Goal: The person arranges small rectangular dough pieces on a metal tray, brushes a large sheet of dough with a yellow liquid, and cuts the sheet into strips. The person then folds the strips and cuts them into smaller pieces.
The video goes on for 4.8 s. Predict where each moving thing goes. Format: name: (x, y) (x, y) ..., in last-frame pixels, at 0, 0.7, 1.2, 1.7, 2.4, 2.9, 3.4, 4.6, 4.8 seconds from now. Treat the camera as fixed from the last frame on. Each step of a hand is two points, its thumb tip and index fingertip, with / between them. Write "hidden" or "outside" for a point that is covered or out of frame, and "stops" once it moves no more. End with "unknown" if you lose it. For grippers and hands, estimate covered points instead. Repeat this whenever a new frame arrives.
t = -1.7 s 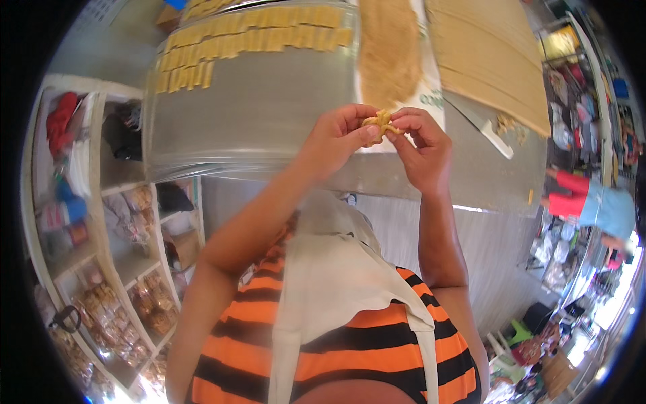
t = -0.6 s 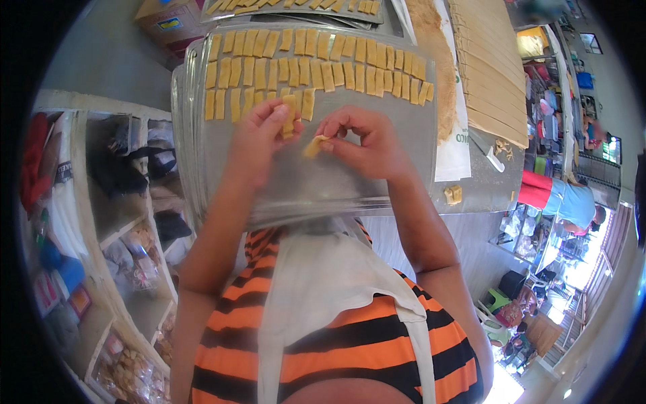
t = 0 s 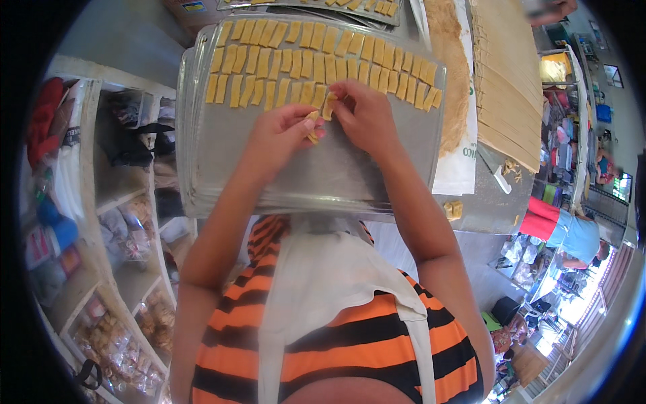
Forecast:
bunch of dough pieces: (313, 128) (303, 128) (338, 123) hidden hidden hidden hidden hidden hidden
small rectangular dough piece: (329, 106) (344, 112) hidden hidden hidden hidden hidden hidden hidden
bunch of dough pieces: (453, 210) (453, 210) (453, 210) (453, 210) (447, 197) (429, 174) (390, 132) (380, 135) (365, 141)
left hand: (312, 119)/(317, 110) (306, 122)/(309, 109) (337, 123)/(347, 101) (335, 106)/(329, 100) (437, 206)/(441, 199) (457, 194)/(461, 180) (380, 138)/(376, 126) (368, 131)/(366, 114) (355, 133)/(351, 123)
right hand: (332, 105)/(334, 88) (348, 108)/(352, 98) (344, 126)/(343, 110) (382, 117)/(382, 106) (436, 203)/(440, 193) (480, 199)/(482, 193) (412, 177)/(417, 167) (383, 133)/(381, 119) (391, 138)/(388, 123)

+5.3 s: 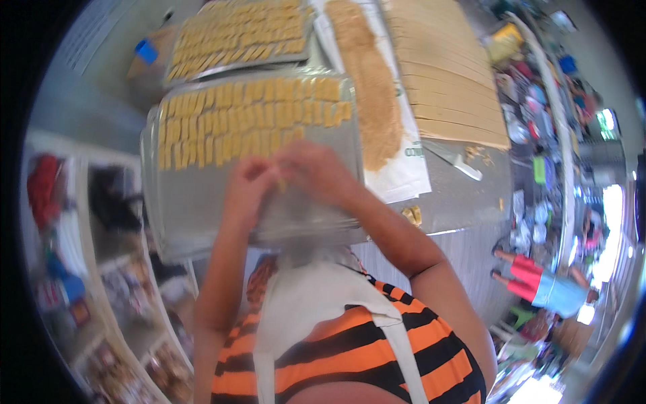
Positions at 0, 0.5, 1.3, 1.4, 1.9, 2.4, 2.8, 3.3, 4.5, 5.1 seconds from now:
bunch of dough pieces: (282, 182) (280, 145) hidden hidden hidden hidden hidden hidden hidden hidden
bunch of dough pieces: (412, 214) (412, 214) (413, 215) (414, 216) (414, 216) (409, 186) (313, 158) (321, 158) (198, 193) hidden
left hand: (274, 170)/(271, 165) (280, 142)/(278, 132) (357, 152)/(357, 143) (378, 165)/(379, 155) (356, 184)/(361, 173) (287, 197)/(293, 178) (310, 162)/(316, 154) (320, 159)/(321, 150) (201, 202)/(203, 184) (160, 176)/(157, 164)
right hand: (287, 171)/(280, 158) (327, 174)/(328, 164) (419, 220)/(414, 203) (415, 223)/(412, 206) (415, 221)/(414, 211) (404, 191)/(411, 177) (331, 181)/(331, 169) (337, 155)/(334, 143) (233, 185)/(233, 175) (195, 179)/(194, 169)

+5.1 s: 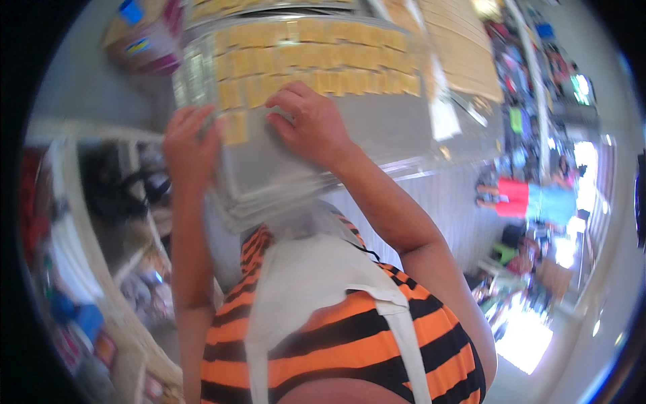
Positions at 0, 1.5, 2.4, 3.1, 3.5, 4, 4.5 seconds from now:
bunch of dough pieces: (444, 153) hidden hidden (444, 146) (459, 136) (344, 138) (238, 153)
left hand: (215, 123)/(209, 108) (398, 91)/(383, 85) (399, 83)/(392, 77) (446, 148)/(447, 139) (443, 144)/(437, 135) (328, 133)/(333, 129) (227, 132)/(238, 134)
right hand: (276, 119)/(276, 108) (402, 74)/(394, 72) (424, 95)/(416, 91) (437, 153)/(435, 144) (450, 141)/(447, 133) (344, 139)/(345, 128) (266, 165)/(269, 156)

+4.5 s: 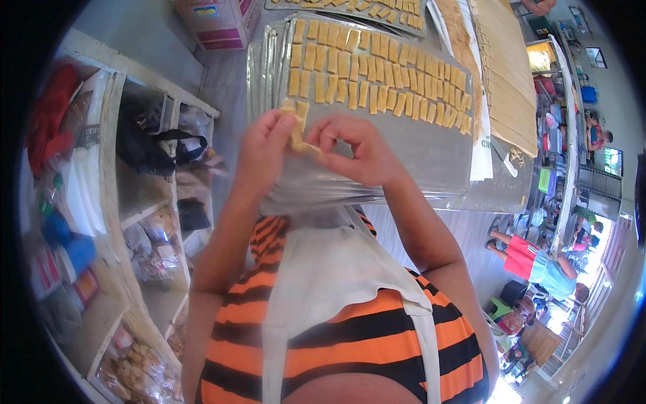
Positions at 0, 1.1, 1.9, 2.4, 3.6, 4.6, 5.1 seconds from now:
bunch of dough pieces: (298, 138) (303, 133) (321, 113) hidden hidden hidden hidden
left hand: (287, 116)/(296, 122) (299, 116)/(306, 112) (313, 115)/(317, 103) (332, 111)/(331, 99) (373, 256)/(373, 246) (518, 238)/(519, 234) (553, 278)/(556, 278)
right hand: (319, 158)/(325, 151) (317, 133)/(319, 122) (375, 142)/(372, 139) (377, 140)/(380, 130) (417, 288)/(415, 284) (537, 283)/(537, 278) (554, 285)/(555, 282)

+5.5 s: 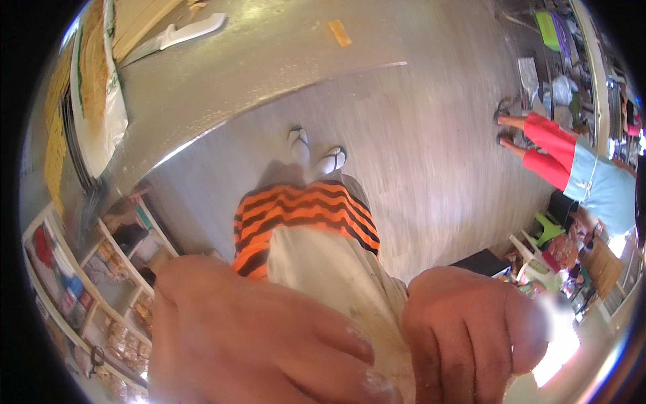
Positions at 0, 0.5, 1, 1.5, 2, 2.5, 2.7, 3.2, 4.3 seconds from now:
small rectangular dough piece: (339, 33) (339, 33) (339, 33) (342, 40) (118, 168) (67, 197) hidden hidden hidden
right hand: (532, 358)/(509, 380) (391, 60)/(390, 44) (346, 42)/(351, 23) (351, 37)/(347, 29) (130, 159)/(124, 151) (141, 144)/(136, 130) (186, 122)/(187, 99) (313, 66)/(335, 20) (535, 41)/(536, 31)

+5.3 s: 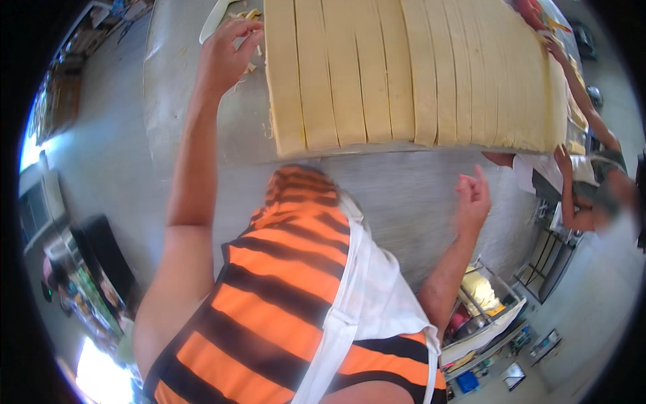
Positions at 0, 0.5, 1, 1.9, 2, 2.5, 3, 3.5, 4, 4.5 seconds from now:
yellow brush with red-tipped handle: (553, 23) (553, 23) (553, 23) (546, 7) (542, 6) (549, 10) (551, 17) (551, 16) outside (340, 25)
left hand: (256, 35)/(256, 26) (291, 69)/(288, 60) (343, 104)/(337, 95) (361, 89)/(350, 75) (361, 89)/(349, 75) (371, 92)/(345, 55) (372, 87)/(349, 49) (379, 105)/(352, 71) (353, 146)/(339, 102) (299, 250)/(274, 240)
right hand: (461, 180)/(474, 164) (516, 42)/(535, 35) (525, 6)/(531, 4) (547, 5)/(548, 10) (543, 4)/(545, 8) (552, 9)/(551, 11) (551, 15)/(553, 19) (555, 14)/(553, 18) outside (342, 11)/(338, 9)

